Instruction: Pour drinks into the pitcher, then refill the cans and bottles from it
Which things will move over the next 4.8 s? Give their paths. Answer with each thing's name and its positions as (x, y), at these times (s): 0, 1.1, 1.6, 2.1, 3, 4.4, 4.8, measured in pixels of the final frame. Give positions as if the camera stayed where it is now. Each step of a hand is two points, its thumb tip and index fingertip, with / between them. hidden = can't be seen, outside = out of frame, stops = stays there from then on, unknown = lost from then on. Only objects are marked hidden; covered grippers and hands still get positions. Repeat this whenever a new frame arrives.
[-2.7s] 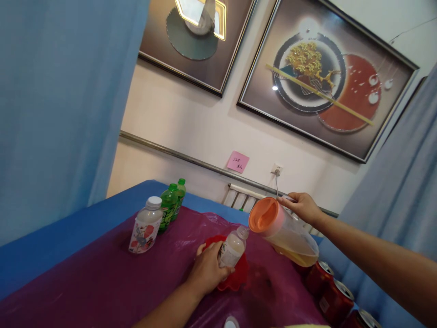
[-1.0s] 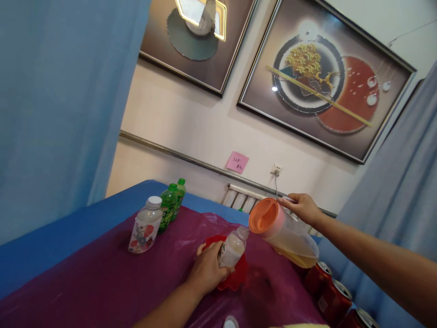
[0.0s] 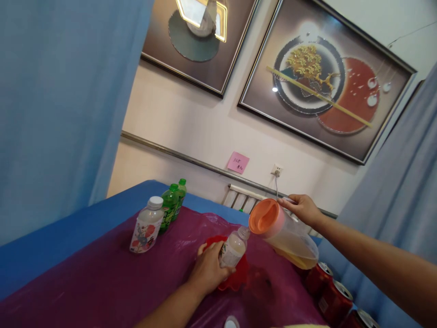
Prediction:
clear pitcher with orange lid: (283, 233) (277, 240) (283, 252) (291, 248) stops
clear bottle with white label: (234, 250) (233, 247) (231, 243) (230, 241) (228, 243) (236, 254) (238, 256)
white bottle cap: (231, 323) (231, 323) (231, 323) (231, 323) hidden (257, 236) (259, 244)
left hand: (232, 271)/(228, 244) (232, 266)/(228, 244) (234, 259)/(229, 239) (236, 255)/(229, 239) (232, 257)/(225, 240) (235, 271)/(237, 244) (233, 276)/(240, 249)
right hand: (277, 200)/(294, 209) (291, 207)/(299, 223) (304, 237)/(307, 256) (315, 253)/(309, 259) (228, 319)/(223, 315) (256, 243)/(259, 237) (257, 254)/(259, 242)

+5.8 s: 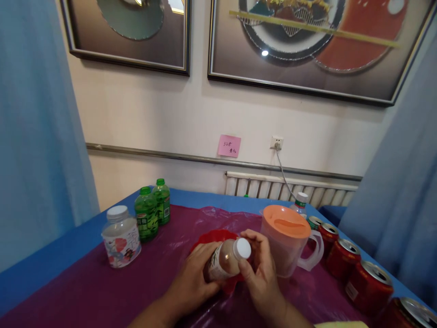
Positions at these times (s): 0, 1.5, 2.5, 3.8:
white bottle cap: (243, 249) (241, 250) (241, 249) (230, 250)
left hand: (221, 283)/(227, 248) (229, 280)/(229, 245) (228, 281)/(227, 247) (228, 281)/(222, 239)
right hand: (240, 258)/(247, 236) (237, 262)/(241, 239) (243, 262)/(239, 240) (242, 270)/(243, 237)

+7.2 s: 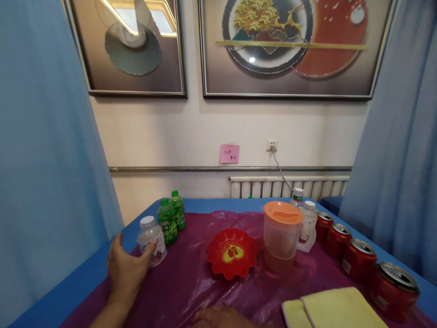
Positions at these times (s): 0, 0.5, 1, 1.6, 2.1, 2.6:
clear bottle with pink patterned label: (152, 242) (155, 238) (176, 225) (233, 234) stops
left hand: (154, 237)/(124, 232) (167, 240)/(154, 240) (185, 231)/(172, 230) (222, 244)/(224, 226) (223, 243)/(228, 227) (224, 244)/(229, 227)

